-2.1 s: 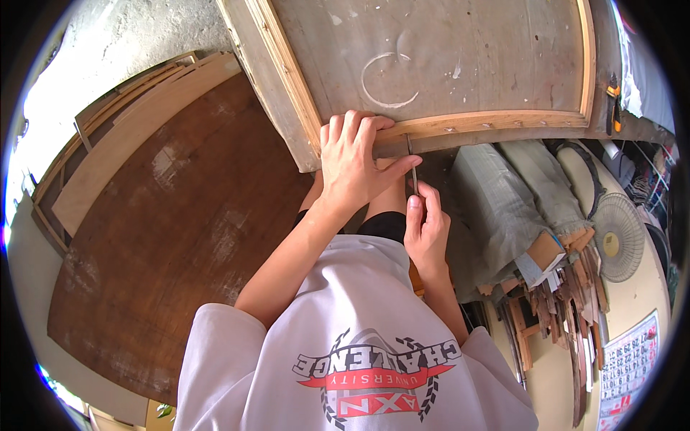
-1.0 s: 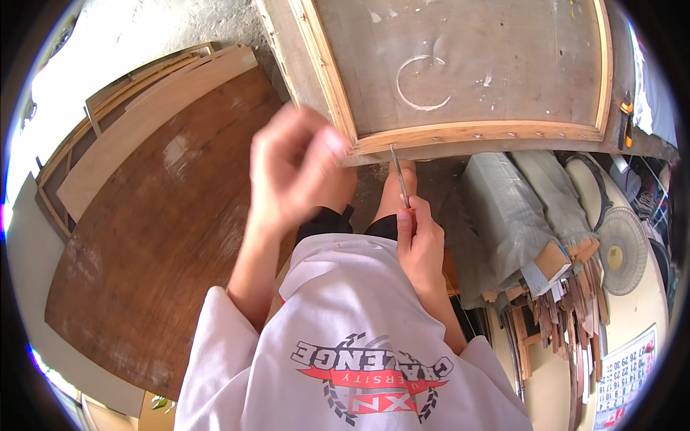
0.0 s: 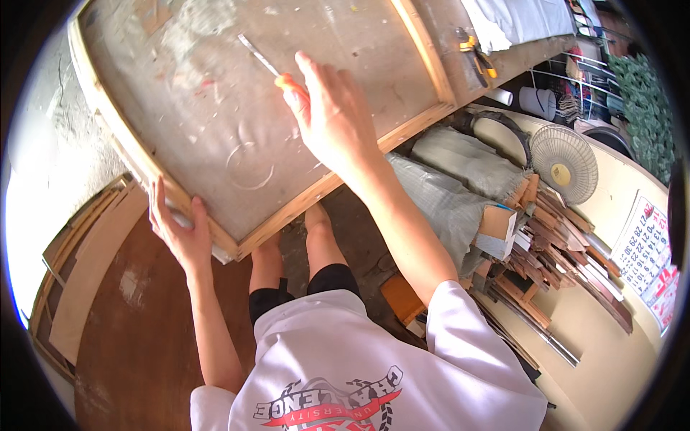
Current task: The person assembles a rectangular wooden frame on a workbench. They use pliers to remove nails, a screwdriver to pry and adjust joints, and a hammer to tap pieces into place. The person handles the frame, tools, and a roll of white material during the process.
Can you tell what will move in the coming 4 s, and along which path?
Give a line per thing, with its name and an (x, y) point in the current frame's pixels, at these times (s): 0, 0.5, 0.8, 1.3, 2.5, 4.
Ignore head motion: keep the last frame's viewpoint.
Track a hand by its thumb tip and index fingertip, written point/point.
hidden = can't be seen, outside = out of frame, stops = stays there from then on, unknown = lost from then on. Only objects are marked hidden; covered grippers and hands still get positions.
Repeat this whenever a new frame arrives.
rectangular wooden frame: (259, 97) (276, 80) (289, 83) (279, 77) (284, 85) (271, 98)
orange-handled screwdriver: (282, 80) (291, 68) stops
yellow and black pliers: (473, 54) (468, 50) (479, 83) (434, 162) (428, 161) (414, 177)
left hand: (193, 201)/(160, 178) (191, 207)/(158, 198) (296, 193)/(287, 172) (338, 189)/(334, 172) (342, 184)/(338, 167) (318, 182)/(342, 203)
right hand: (297, 90)/(309, 63) (464, 64)/(477, 47) (478, 98)/(488, 84) (427, 177)/(439, 178) (425, 176)/(432, 185) (411, 192)/(424, 195)

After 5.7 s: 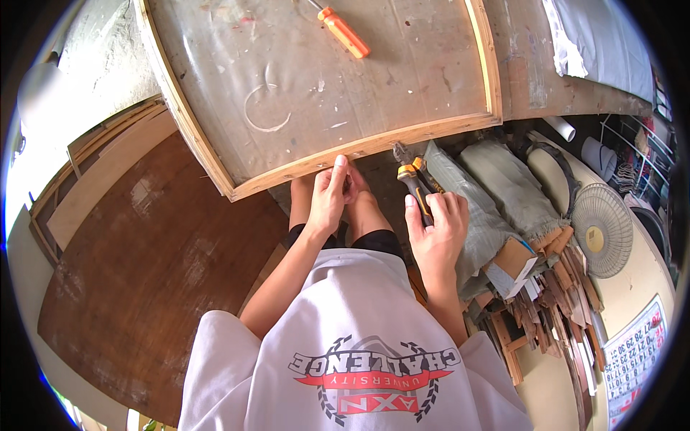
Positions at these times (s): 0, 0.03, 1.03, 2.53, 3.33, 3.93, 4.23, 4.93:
yellow and black pliers: (414, 178) (414, 178) (391, 212) (424, 166) (402, 214) (389, 181) (385, 180) (394, 175)
left hand: (340, 154)/(358, 183) (340, 154)/(357, 183) (353, 165)/(373, 194) (345, 152)/(362, 182) (365, 177)/(373, 200) (344, 153)/(357, 183) stops
right hand: (411, 198)/(427, 207) (411, 198)/(427, 207) (394, 227)/(411, 225) (443, 178)/(428, 194) (410, 235)/(427, 234) (386, 204)/(403, 211) (383, 204)/(401, 210) (399, 189)/(397, 204)

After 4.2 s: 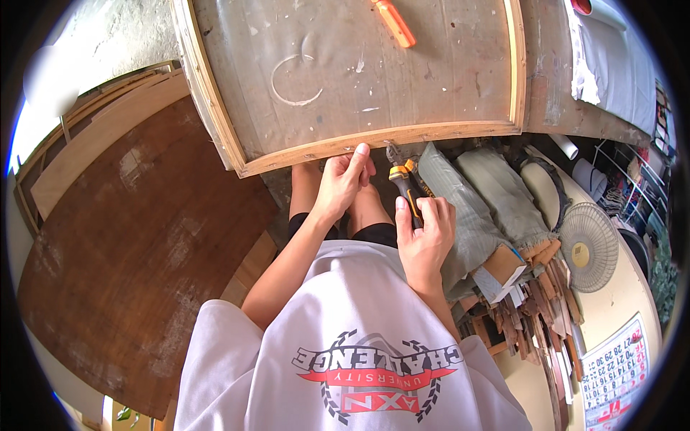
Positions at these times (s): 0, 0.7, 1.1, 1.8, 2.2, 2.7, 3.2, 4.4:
rectangular wooden frame: (351, 52) (352, 53) (353, 54) (351, 55) (342, 54) (338, 54) (339, 53) outside
yellow and black pliers: (404, 177) (411, 173) (389, 199) (371, 182) (377, 181) (357, 216) (340, 190) (358, 242)
left hand: (364, 144)/(370, 177) (362, 145)/(368, 179) (351, 172)/(349, 192) (334, 149)/(339, 180) (339, 149)/(341, 180) (319, 181)/(322, 205) (295, 158)/(302, 189) (302, 176)/(299, 200)
right hand: (400, 200)/(416, 209) (416, 188)/(410, 203) (388, 221)/(407, 222) (358, 205)/(376, 217) (377, 198)/(377, 213) (352, 236)/(368, 240) (328, 209)/(343, 220) (353, 263)/(356, 268)

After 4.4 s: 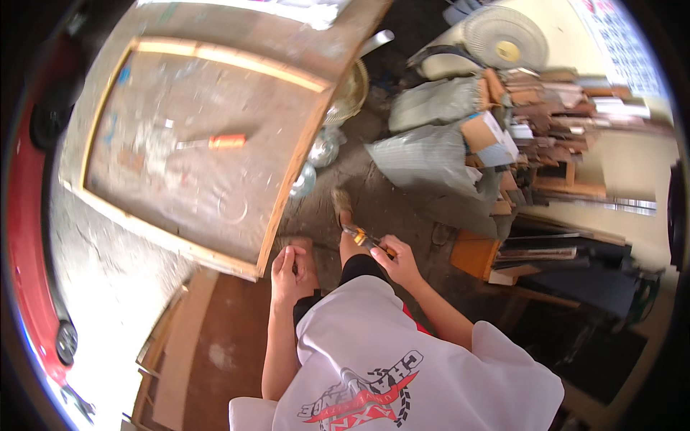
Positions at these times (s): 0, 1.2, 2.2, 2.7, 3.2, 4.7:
rectangular wooden frame: (199, 145) (199, 145) (185, 162) (206, 149) (213, 125) (248, 113)
orange-handled screwdriver: (213, 142) (213, 142) (213, 142) (213, 142) (205, 149) (354, 106)
yellow and black pliers: (369, 241) (424, 202) (322, 130) (271, 62) (248, 91) (248, 91)
left hand: (288, 244)/(302, 256) (262, 229)/(268, 224) (204, 256)/(195, 263) (299, 164)/(298, 173) (297, 194)/(278, 188) (318, 135)/(304, 122)
right hand: (371, 252)/(380, 254) (423, 210)/(422, 208) (312, 142)/(315, 135) (275, 74)/(276, 59) (224, 167)/(209, 149) (371, 123)/(353, 108)

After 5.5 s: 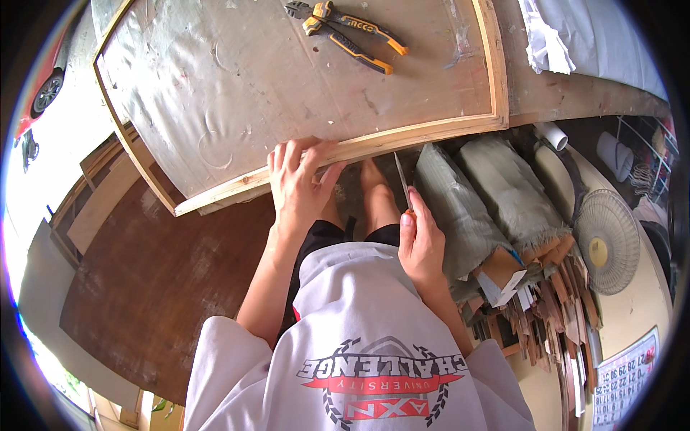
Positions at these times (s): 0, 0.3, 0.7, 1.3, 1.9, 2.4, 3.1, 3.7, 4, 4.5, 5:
rectangular wooden frame: (296, 67) (290, 67) (284, 71) (281, 75) (274, 80) (269, 81) (271, 83) (265, 85) (264, 84) (263, 84) (260, 81)
orange-handled screwdriver: (409, 203) (400, 201) (398, 211) (397, 179) (360, 208) (350, 211) (363, 200) (327, 219) (324, 219) (308, 219) (325, 204)
left hand: (342, 162)/(335, 138) (340, 163)/(338, 144) (341, 163)/(342, 143) (343, 160)/(341, 140) (311, 171)/(311, 152) (315, 173)/(313, 153) (313, 174)/(312, 154) (288, 183)/(281, 165) stops
right hand: (407, 213)/(412, 191) (399, 213)/(404, 186) (398, 212)/(388, 200) (393, 186)/(399, 173) (363, 220)/(366, 193) (360, 213)/(357, 200) (359, 206)/(364, 197) (327, 228)/(334, 212) (325, 229)/(331, 215) (314, 225)/(310, 218) (324, 212)/(327, 202)

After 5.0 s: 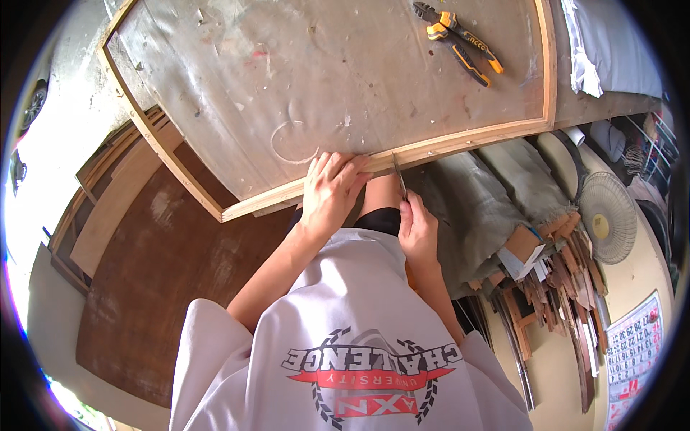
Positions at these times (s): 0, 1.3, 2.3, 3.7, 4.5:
rectangular wooden frame: (334, 70) (331, 73) (336, 85) (329, 85) hidden
orange-handled screwdriver: (405, 196) (401, 209) (401, 177) (391, 222) (385, 197)
left hand: (366, 175)/(365, 159) (368, 173)/(365, 156) (360, 176)/(356, 159) (345, 184)/(347, 169) unknown
right hand: (402, 204)/(401, 194) (406, 210)/(394, 208) (396, 184)/(395, 179) (392, 219)/(374, 225) (382, 201)/(377, 194)

